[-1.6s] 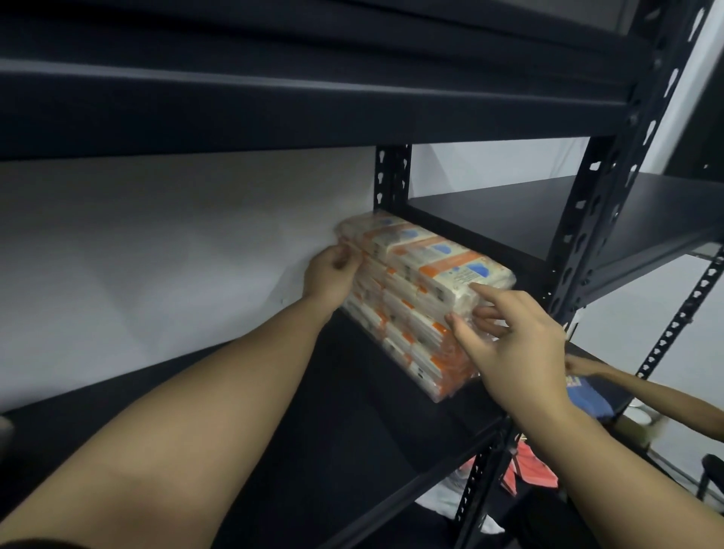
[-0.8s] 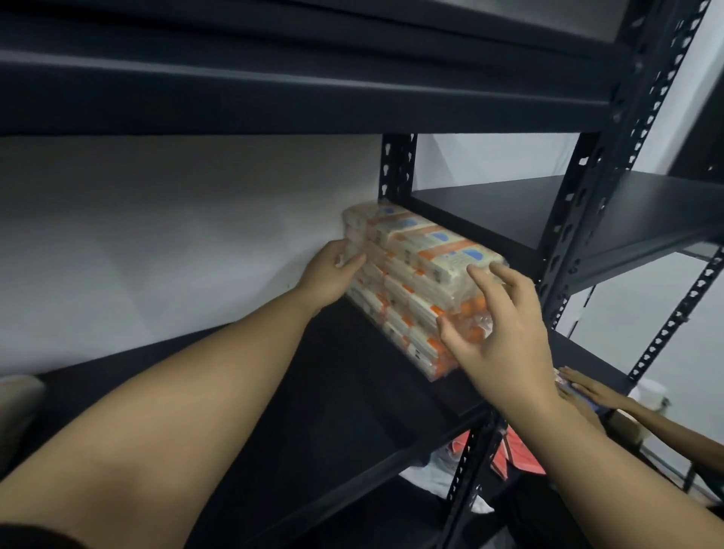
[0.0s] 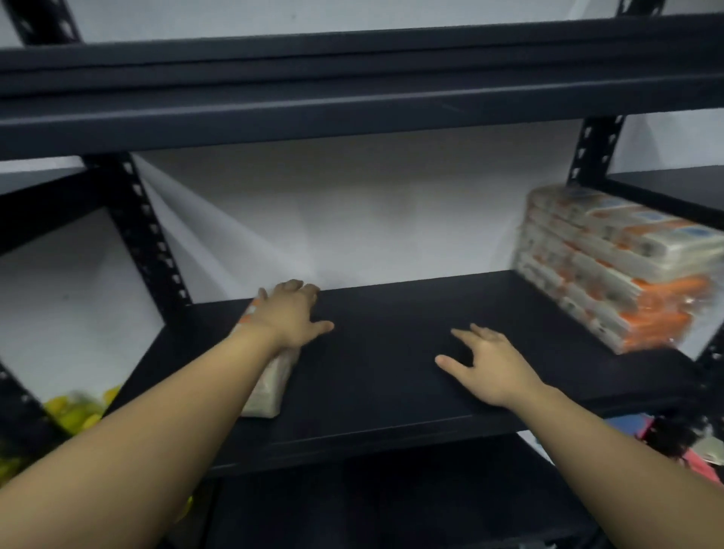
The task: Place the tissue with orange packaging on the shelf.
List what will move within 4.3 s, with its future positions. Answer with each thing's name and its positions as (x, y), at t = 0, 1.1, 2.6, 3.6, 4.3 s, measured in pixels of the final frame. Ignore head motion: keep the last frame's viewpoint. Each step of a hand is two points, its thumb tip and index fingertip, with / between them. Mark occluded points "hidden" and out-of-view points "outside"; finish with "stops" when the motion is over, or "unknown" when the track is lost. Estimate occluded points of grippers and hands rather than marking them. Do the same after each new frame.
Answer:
orange and white tissue pack: (269, 360) (339, 351) (659, 167) (674, 184) (647, 202)
left hand: (334, 321)/(316, 287) (320, 378)/(308, 308) (556, 167)/(559, 180) (587, 188)/(577, 192) (441, 386)/(429, 353)
right hand: (437, 355)/(453, 327) (384, 366)/(389, 308) (677, 204)/(715, 167) (666, 241)/(717, 199) (503, 381)/(520, 345)

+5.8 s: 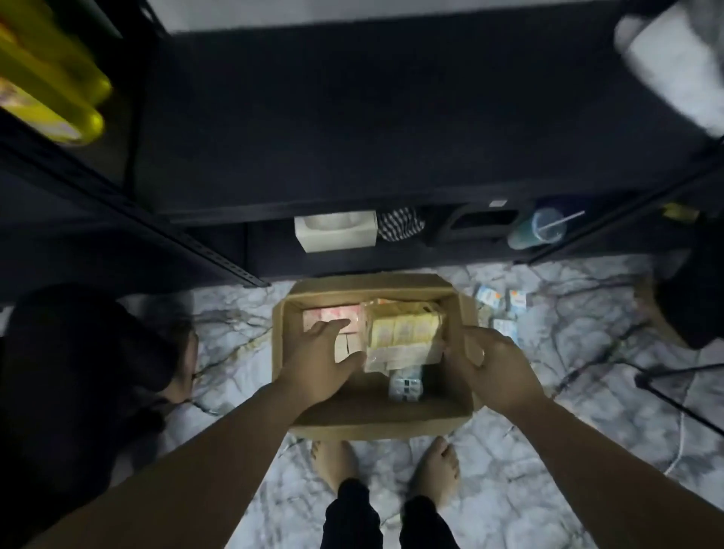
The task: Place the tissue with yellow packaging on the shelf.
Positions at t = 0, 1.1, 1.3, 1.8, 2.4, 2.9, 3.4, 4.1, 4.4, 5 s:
yellow tissue multipack: (396, 357) hidden hidden (380, 349) (369, 345) (347, 387) hidden hidden hidden hidden
yellow tissue multipack: (404, 329) (390, 364) (401, 361) (424, 358) (424, 360) (544, 394) hidden hidden hidden hidden
left hand: (363, 353)/(348, 321) (372, 350)/(364, 315) (375, 350)/(371, 322) (380, 362)/(362, 337) (372, 351)/(349, 339) (337, 426)/(278, 288) unknown
right hand: (455, 352)/(464, 351) (388, 355)/(398, 334) (382, 363)/(401, 330) (411, 341)/(433, 335) (412, 345)/(434, 328) (537, 394)/(560, 279) unknown

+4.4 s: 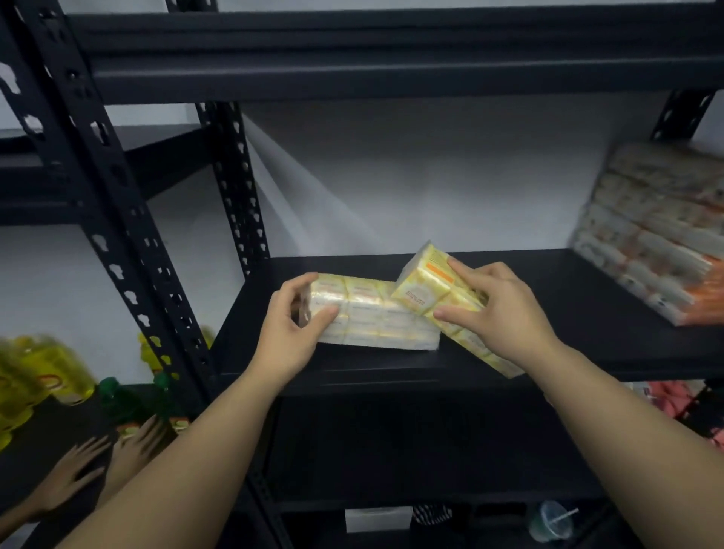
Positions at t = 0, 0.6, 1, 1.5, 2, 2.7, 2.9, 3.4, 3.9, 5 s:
yellow tissue multipack: (369, 312) (373, 313) (380, 309) (376, 314) (364, 346) (358, 328) (359, 323) (365, 314) (351, 315) (358, 315)
yellow tissue multipack: (458, 309) (492, 297) (521, 304) (525, 298) (533, 300) stops
left hand: (337, 307)/(319, 274) (433, 315)/(403, 273) (431, 309)/(402, 277) (422, 305)/(391, 277) (358, 283)/(321, 273) (334, 288)/(309, 284) (334, 289)/(306, 295) (340, 310)/(317, 291) (342, 322)/(328, 292) (334, 323)/(316, 289)
right hand: (436, 309)/(453, 254) (460, 289)/(474, 246) (476, 306)/(478, 265) (465, 304)/(473, 272) (394, 318)/(405, 302) (392, 329)/(409, 297) (397, 315)/(414, 315) (398, 322)/(421, 302) (384, 281)/(393, 268) (385, 294)/(408, 280)

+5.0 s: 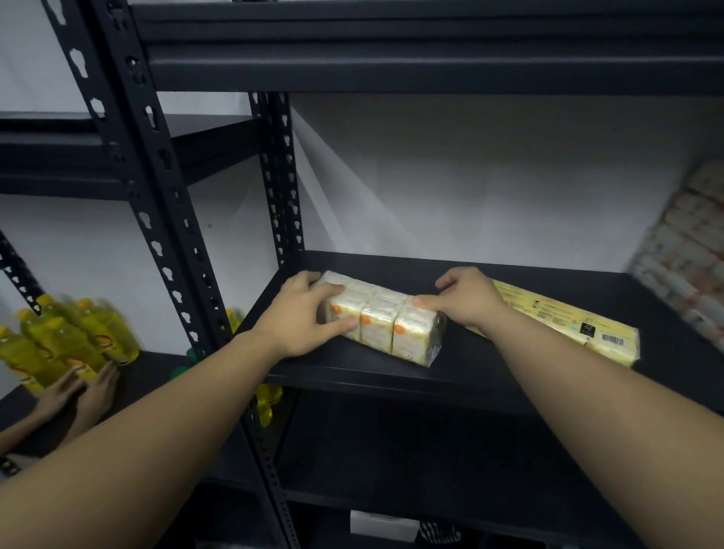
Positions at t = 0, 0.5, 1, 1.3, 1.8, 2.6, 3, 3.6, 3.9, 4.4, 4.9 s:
yellow tissue multipack: (378, 317) (376, 313) (386, 282) (394, 260) (398, 249) stops
yellow tissue multipack: (560, 326) (560, 326) (560, 326) (560, 326) (560, 326) (582, 328) (532, 328) (530, 343) (501, 313) (431, 306) (390, 279)
left hand: (353, 322)/(341, 286) (400, 328)/(390, 278) (408, 292)/(396, 253) (415, 269)/(402, 236) (422, 259)/(402, 223) (414, 330)/(404, 306) (430, 315)/(418, 294) (482, 298)/(469, 301) (461, 297)/(443, 277) (390, 313)/(385, 275) (353, 288)/(336, 266)
right hand: (409, 298)/(436, 287) (451, 299)/(458, 292) (455, 332)/(471, 304) (456, 333)/(470, 306) (457, 331)/(470, 304) (528, 304)/(561, 292) (483, 323)/(495, 293) (555, 312)/(577, 316) (520, 311)/(549, 300) (449, 326)/(476, 289) (416, 293)/(439, 272)

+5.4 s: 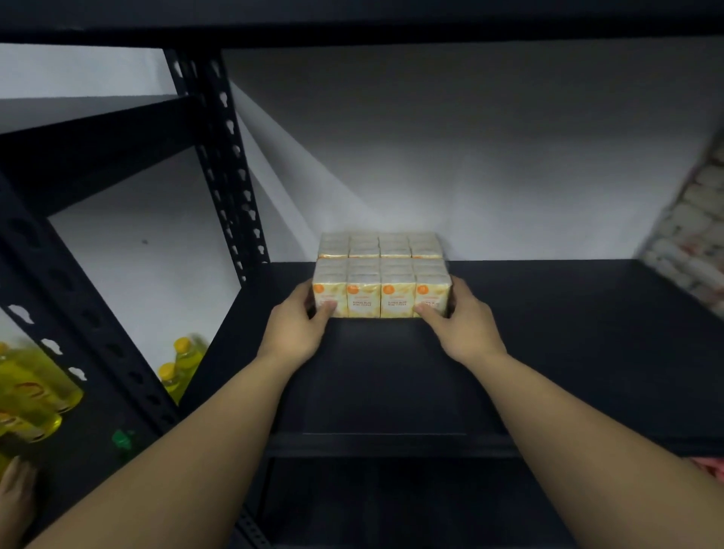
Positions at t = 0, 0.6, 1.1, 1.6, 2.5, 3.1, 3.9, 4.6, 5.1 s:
left hand: (331, 300)/(320, 278) (337, 322)/(296, 289) (379, 536)/(348, 458) outside outside outside outside outside (522, 514)/(494, 436)
right hand: (420, 304)/(437, 279) (421, 326)/(448, 294) (489, 531)/(493, 453) outside outside outside outside outside outside

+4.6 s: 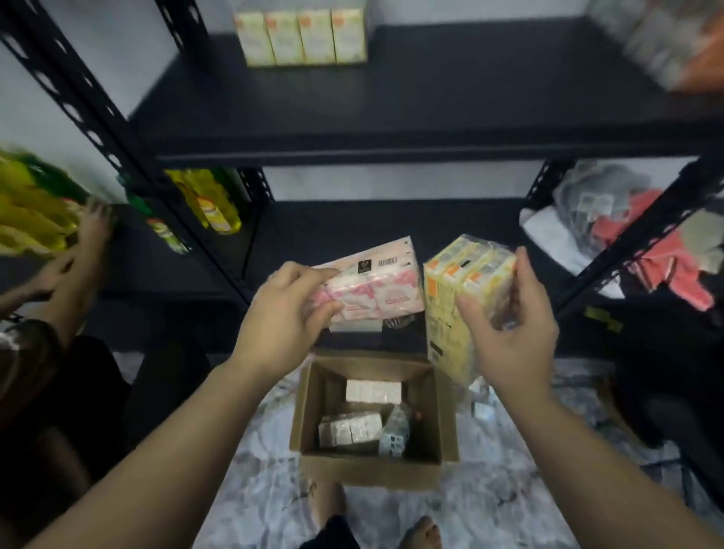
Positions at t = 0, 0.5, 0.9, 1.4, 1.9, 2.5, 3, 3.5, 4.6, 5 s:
yellow tissue multipack: (468, 306) (503, 95) (458, 33) (547, 24) (585, 9) outside outside outside (279, 39) (281, 36)
pink tissue multipack: (364, 284) (360, 82) (367, 89) (445, 71) (484, 50) (504, 61) stops
left hand: (338, 303)/(335, 270) (331, 100)/(320, 54) (362, 84)/(363, 46) (452, 67)/(457, 27) (486, 15)/outside (408, 67)/(388, 42) (364, 61)/(344, 21) outside (246, 74)/(239, 57) (250, 69)/(245, 54)
right hand: (466, 300)/(522, 248) (514, 61)/(584, 2) (487, 3)/outside outside outside outside outside (374, 28)/outside (338, 79)/(352, 63) (342, 80)/(357, 63)

